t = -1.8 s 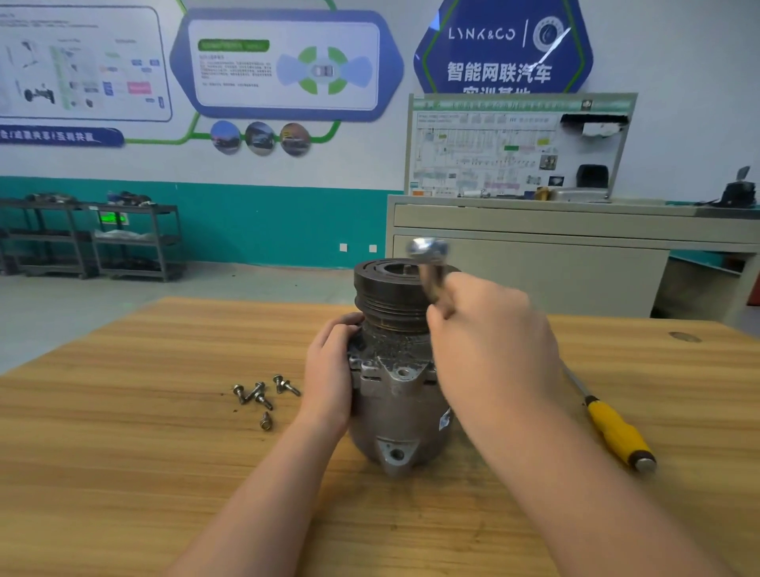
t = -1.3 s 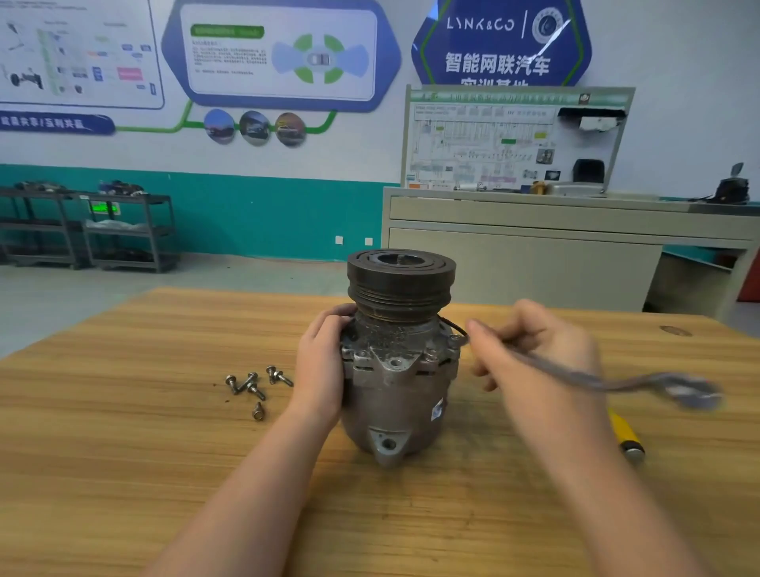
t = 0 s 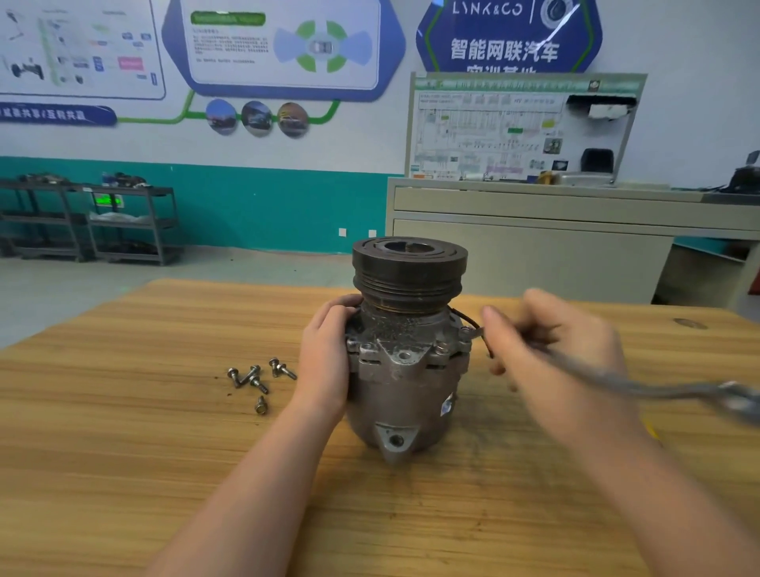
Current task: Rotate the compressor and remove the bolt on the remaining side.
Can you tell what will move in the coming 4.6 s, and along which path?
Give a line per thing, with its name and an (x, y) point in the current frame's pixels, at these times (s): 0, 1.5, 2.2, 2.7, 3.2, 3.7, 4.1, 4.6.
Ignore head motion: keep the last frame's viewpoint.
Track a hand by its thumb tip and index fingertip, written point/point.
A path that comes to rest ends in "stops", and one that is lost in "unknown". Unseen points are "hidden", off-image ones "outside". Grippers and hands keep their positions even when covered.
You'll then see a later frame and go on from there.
silver offset ring wrench: (600, 379) (531, 366) (538, 309) (586, 307) (604, 311) (524, 400) (522, 406) (599, 306)
left hand: (348, 310)/(373, 295) (353, 309)/(377, 295) (344, 304)/(371, 295) (331, 281)/(375, 291) (443, 386)/(364, 290) (452, 379)/(376, 296) stops
right hand: (479, 306)/(517, 345) (454, 327)/(500, 355) (515, 307)/(521, 310) (535, 279)/(547, 297) (496, 299)/(537, 318) (453, 326)/(471, 348) (460, 319)/(466, 347) (518, 272)/(525, 263)

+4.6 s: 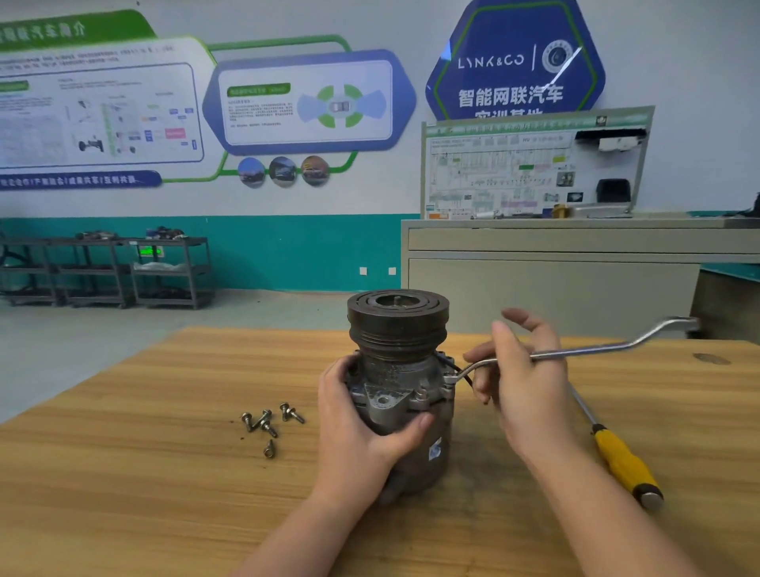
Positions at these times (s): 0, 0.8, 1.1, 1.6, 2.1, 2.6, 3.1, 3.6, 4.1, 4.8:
silver offset ring wrench: (570, 352) (557, 354) (514, 397) (540, 346) (556, 344) (543, 403) (569, 351) (411, 451) (530, 351) (517, 361)
right hand: (496, 321)/(500, 313) (506, 338)/(506, 337) (453, 363)/(446, 363) (513, 334)/(499, 335) (500, 330)/(490, 340) (476, 361)/(451, 365) (552, 336)/(536, 336) (425, 391)/(421, 382) (500, 343)/(499, 339) (438, 385)/(436, 377)

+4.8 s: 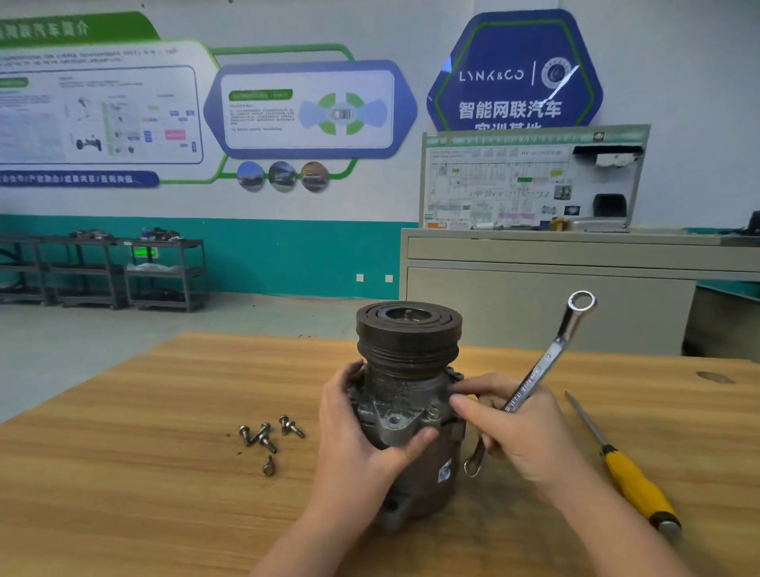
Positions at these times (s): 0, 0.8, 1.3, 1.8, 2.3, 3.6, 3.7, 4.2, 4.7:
silver offset ring wrench: (532, 381) (532, 383) (537, 387) (545, 391) (543, 386) (537, 392) stops
left hand: (444, 446)/(368, 362) (443, 446)/(368, 362) (442, 446)/(369, 361) (445, 446)/(370, 359) (439, 441)/(371, 360) (438, 440)/(369, 361) (439, 439)/(369, 359) (439, 441)/(366, 359) (438, 434)/(386, 364)
right hand: (449, 403)/(447, 396) (446, 402)/(456, 394) (446, 402)/(450, 393) (460, 395)/(454, 390) (460, 392)/(459, 398) (448, 397)/(455, 389) (454, 398)/(453, 398) (449, 397)/(455, 388) (450, 393)/(454, 397)

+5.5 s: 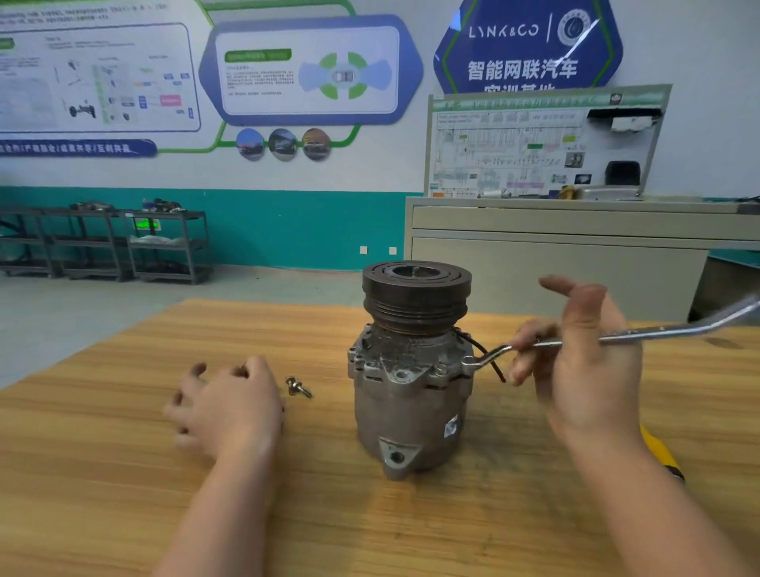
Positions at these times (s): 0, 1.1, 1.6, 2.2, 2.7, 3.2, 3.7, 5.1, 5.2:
silver offset ring wrench: (617, 338) (587, 409) (528, 315) (507, 388) (577, 357) (592, 328) (561, 440) (567, 348) (524, 330)
gray metal compressor with pulley: (412, 368) (403, 367) (402, 366) (393, 370) (398, 371) stops
left hand: (243, 359)/(255, 375) (377, 340)/(375, 317) (377, 337)/(372, 313) (380, 346)/(359, 327) (379, 349)/(360, 322) (382, 344)/(364, 316) (375, 345)/(367, 311) stops
right hand: (614, 280)/(542, 275) (555, 323)/(488, 348) (501, 283)/(497, 302) (444, 365)/(441, 351) (544, 344)/(550, 333) (567, 311)/(541, 319) (491, 384)/(467, 369) (548, 323)/(542, 325) (511, 316)/(507, 314)

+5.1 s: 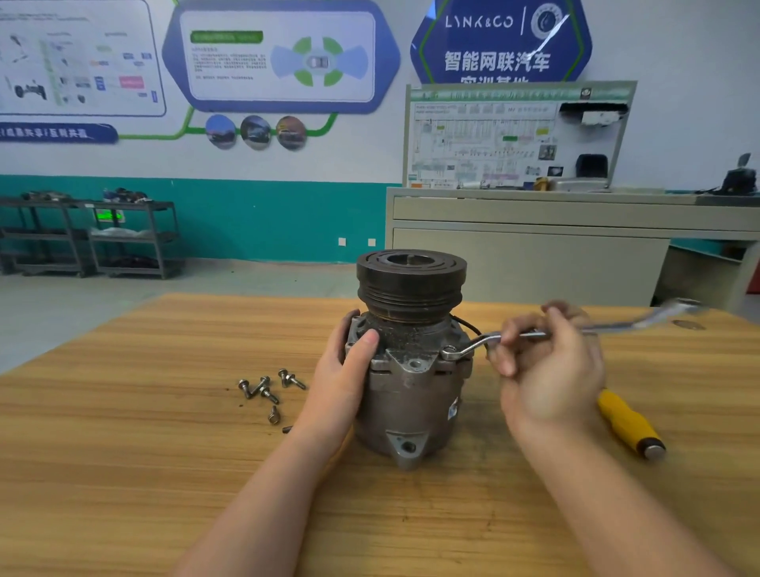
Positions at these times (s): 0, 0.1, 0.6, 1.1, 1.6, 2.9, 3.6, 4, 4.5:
silver offset ring wrench: (564, 331) (519, 315) (580, 300) (456, 404) (519, 304) (505, 308) (562, 297) (556, 349) (584, 348)
right hand: (545, 308)/(541, 310) (506, 303)/(503, 300) (557, 280)/(537, 297) (436, 367)/(436, 359) (515, 290)/(509, 294) (497, 294)/(488, 297) (515, 287)/(505, 302) (503, 325)/(486, 323) (549, 324)/(553, 317)

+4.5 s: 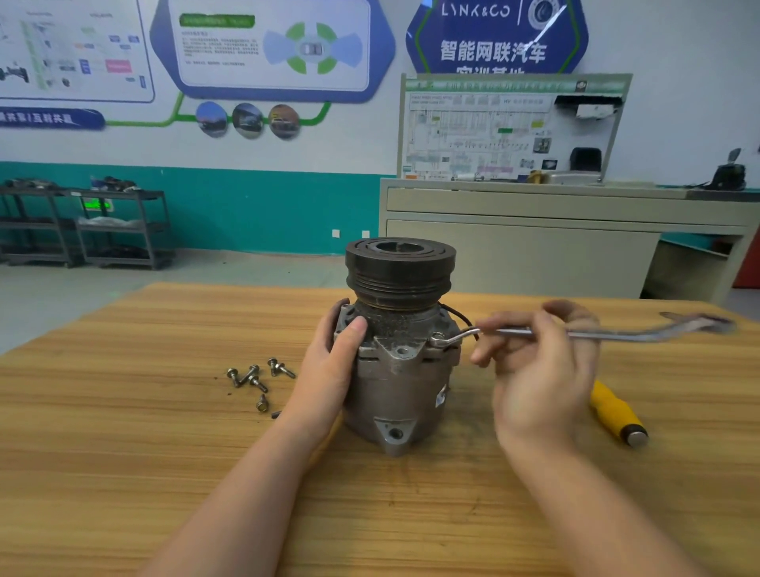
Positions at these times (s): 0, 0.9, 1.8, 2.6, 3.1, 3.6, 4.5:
silver offset ring wrench: (570, 334) (557, 323) (547, 284) (552, 317) (555, 286) (504, 262) (461, 324)
gray metal compressor with pulley: (398, 343) (399, 344) (400, 343) (399, 344) (400, 344) (414, 324) (412, 328)
left hand: (365, 319)/(354, 292) (361, 319)/(354, 290) (362, 319)/(353, 291) (362, 315)/(351, 289) (352, 326)/(346, 295) (373, 306)/(361, 278) (363, 301)/(365, 287)
right hand: (536, 311)/(540, 304) (484, 299)/(469, 305) (531, 268)/(515, 278) (527, 308)/(525, 291) (562, 262)/(540, 273) (460, 255)/(458, 283) (440, 294)/(443, 310)

